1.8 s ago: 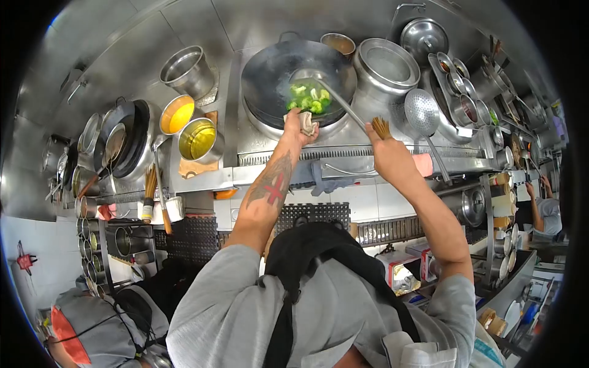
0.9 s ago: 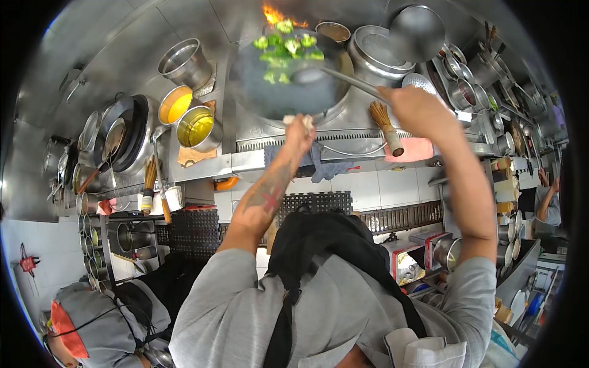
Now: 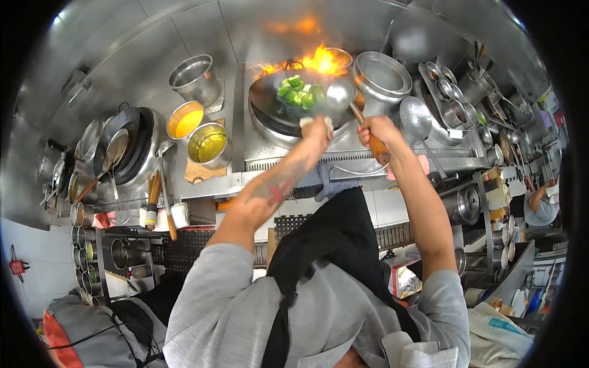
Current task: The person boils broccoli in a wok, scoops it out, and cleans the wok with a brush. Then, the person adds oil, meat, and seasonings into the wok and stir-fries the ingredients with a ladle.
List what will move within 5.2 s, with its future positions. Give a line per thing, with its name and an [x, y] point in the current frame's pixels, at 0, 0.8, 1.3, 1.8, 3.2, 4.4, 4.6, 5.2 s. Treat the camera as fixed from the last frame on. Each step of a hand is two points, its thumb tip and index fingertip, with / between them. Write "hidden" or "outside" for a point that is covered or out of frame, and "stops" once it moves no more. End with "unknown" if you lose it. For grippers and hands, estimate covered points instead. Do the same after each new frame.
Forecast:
large black wok: [302, 94] [310, 103] [317, 103] [297, 262] outside outside outside [369, 366]
steel ladle with wooden handle: [357, 114] [358, 135] [367, 116] [337, 223] outside outside outside [369, 364]
small beige folded cloth: [316, 124] [313, 160] [320, 151] [348, 285] [399, 360] [383, 348] [393, 356] [386, 343]
broccoli florets: [300, 93] [312, 102] [307, 101] [268, 254] outside outside outside outside
left hand: [319, 117]/[323, 121] [315, 153]/[319, 154] [318, 145]/[322, 145] [349, 279]/[346, 276] [396, 363]/[394, 362] [380, 353]/[380, 353] [389, 359]/[388, 357] [382, 347]/[382, 344]
right hand: [362, 125]/[362, 128] [375, 148]/[367, 148] [387, 130]/[376, 129] [380, 201]/[364, 209] outside outside outside [358, 360]/[355, 359]

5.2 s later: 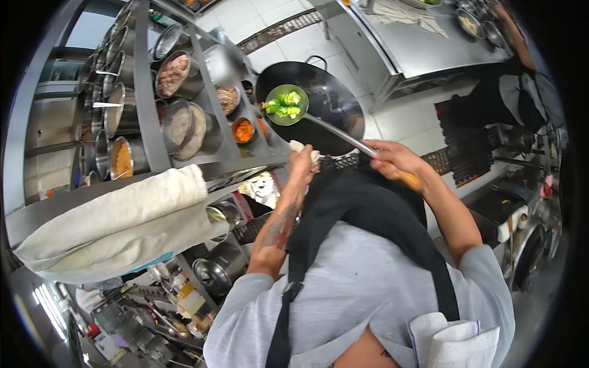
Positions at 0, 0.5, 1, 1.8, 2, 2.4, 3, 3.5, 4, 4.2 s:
large black wok: [311, 109] [301, 115] [309, 110] [311, 81] [314, 80] [300, 93] [298, 102] [382, 78] [447, 230] [424, 314]
steel ladle with wooden handle: [342, 135] [380, 113] [338, 136] [475, 46] [469, 34] [400, 82] [398, 95] [477, 32] [471, 277] outside
small beige folded cloth: [305, 153] [277, 177] [301, 156] [301, 155] [303, 150] [288, 153] [281, 166] [342, 145] [412, 220] [419, 293]
broccoli florets: [284, 104] [326, 86] [280, 109] outside outside outside outside outside outside hidden
left hand: [309, 146]/[309, 149] [281, 170]/[285, 171] [303, 149]/[303, 153] [302, 145]/[306, 147] [303, 142]/[308, 145] [291, 146]/[295, 148] [282, 158]/[287, 160] [351, 144]/[351, 141] [417, 228]/[408, 229] [426, 295]/[420, 296]
right hand: [376, 155]/[366, 142] [406, 140]/[397, 127] [376, 157]/[365, 146] [487, 73]/[481, 63] [474, 59]/[476, 48] [430, 121]/[425, 98] [438, 133]/[425, 120] [479, 59]/[483, 47] [436, 317]/[435, 306] outside

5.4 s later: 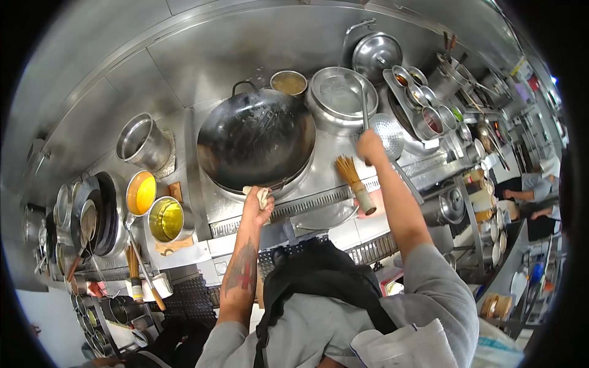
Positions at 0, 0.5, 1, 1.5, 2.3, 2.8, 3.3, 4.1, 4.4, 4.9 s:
steel ladle with wooden handle: [365, 115] [336, 140] [372, 133] [384, 76] [344, 76] [328, 70] [375, 121] [364, 163] [374, 190] [382, 199]
small beige folded cloth: [260, 195] [259, 195] [253, 229] [277, 241] [234, 254] [225, 245] [256, 244] [257, 218] [257, 253] [262, 203]
bamboo wok brush: [355, 184] [355, 184] [355, 184] [355, 184] [355, 184] [355, 184] [355, 184] [355, 184] [355, 184] [355, 168]
left hand: [259, 186]/[266, 190] [258, 186]/[264, 188] [253, 215]/[260, 216] [284, 233]/[286, 230] [236, 260]/[243, 244] [229, 251]/[235, 233] [253, 238]/[263, 231] [250, 208]/[261, 208] [250, 245]/[264, 242] [255, 192]/[271, 192]
right hand: [364, 138]/[367, 133] [372, 155]/[353, 156] [376, 163]/[379, 155] [377, 105]/[382, 110] [346, 98]/[345, 99] [330, 72]/[334, 71] [373, 120]/[372, 122] [379, 206]/[377, 198] [381, 224]/[385, 213] [371, 189]/[370, 169]

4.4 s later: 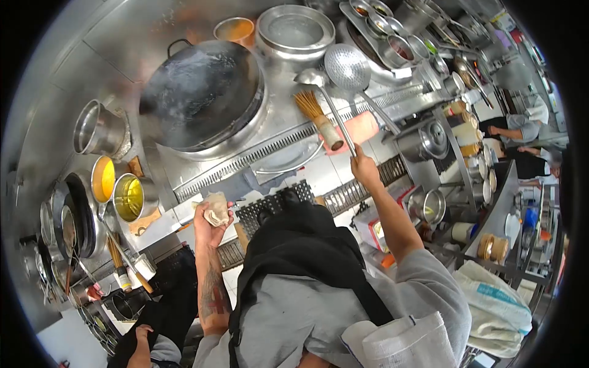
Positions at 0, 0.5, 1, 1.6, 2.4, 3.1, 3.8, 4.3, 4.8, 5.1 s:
large black wok: [200, 95] [200, 95] [196, 94] [184, 96] [172, 98] [178, 109] [213, 78] [212, 101] [196, 88] [186, 90]
small beige folded cloth: [215, 210] [210, 153] [215, 140] [188, 147] [172, 149] [146, 169] [178, 157] [206, 164] [212, 143] [208, 142]
bamboo wok brush: [318, 120] [309, 96] [205, 113] [167, 108] [184, 111] [253, 88] [223, 80] outside [242, 4] [216, 60]
left hand: [205, 201]/[221, 196] [199, 143]/[218, 139] [212, 135]/[220, 134] [194, 140]/[199, 141] [180, 143]/[183, 143] [153, 161]/[156, 163] [190, 164]/[164, 150] [196, 153]/[203, 156] [210, 135]/[218, 134] [210, 136]/[216, 135]
right hand: [352, 157]/[356, 145] [328, 115]/[326, 94] [216, 99]/[213, 99] [175, 116]/[180, 112] [197, 114]/[196, 107] [269, 106]/[252, 95] [221, 110]/[227, 110] outside [232, 22]/[245, 14] [216, 64]/[220, 63]

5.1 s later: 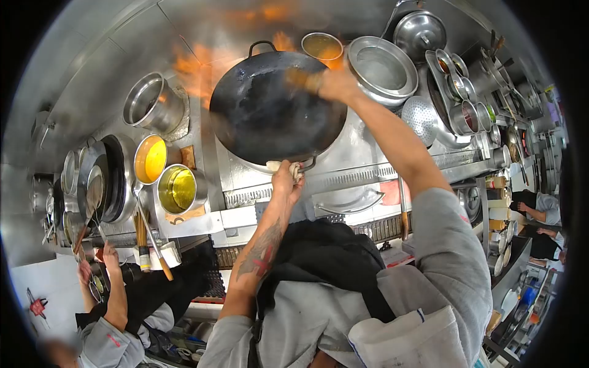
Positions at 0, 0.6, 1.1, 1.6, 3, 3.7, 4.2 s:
large black wok: [278, 109] [283, 121] [283, 121] [268, 112] [281, 109] [276, 106] [283, 110]
small beige folded cloth: [287, 169] [277, 191] [270, 206] [276, 216] stops
bamboo wok brush: [310, 82] hidden hidden [313, 63] [343, 52] [348, 37] [355, 33]

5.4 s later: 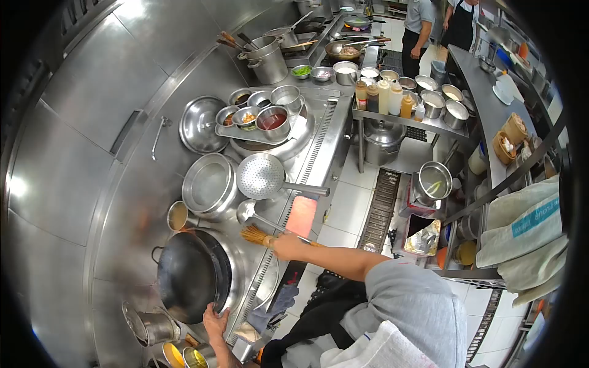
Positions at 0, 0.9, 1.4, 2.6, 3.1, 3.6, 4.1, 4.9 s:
left hand: [227, 309]/[216, 308] [243, 322]/[233, 325] [199, 317]/[198, 323] [219, 290]/[217, 302] [216, 292]/[217, 298] [319, 356]/[314, 356] [414, 357]/[417, 354] unknown
right hand: [278, 253]/[274, 244] [356, 291]/[357, 283] [382, 283]/[383, 281] [409, 256]/[411, 258] [390, 264]/[389, 262] [298, 269]/[299, 268] [311, 312]/[310, 310] [332, 332]/[330, 329]

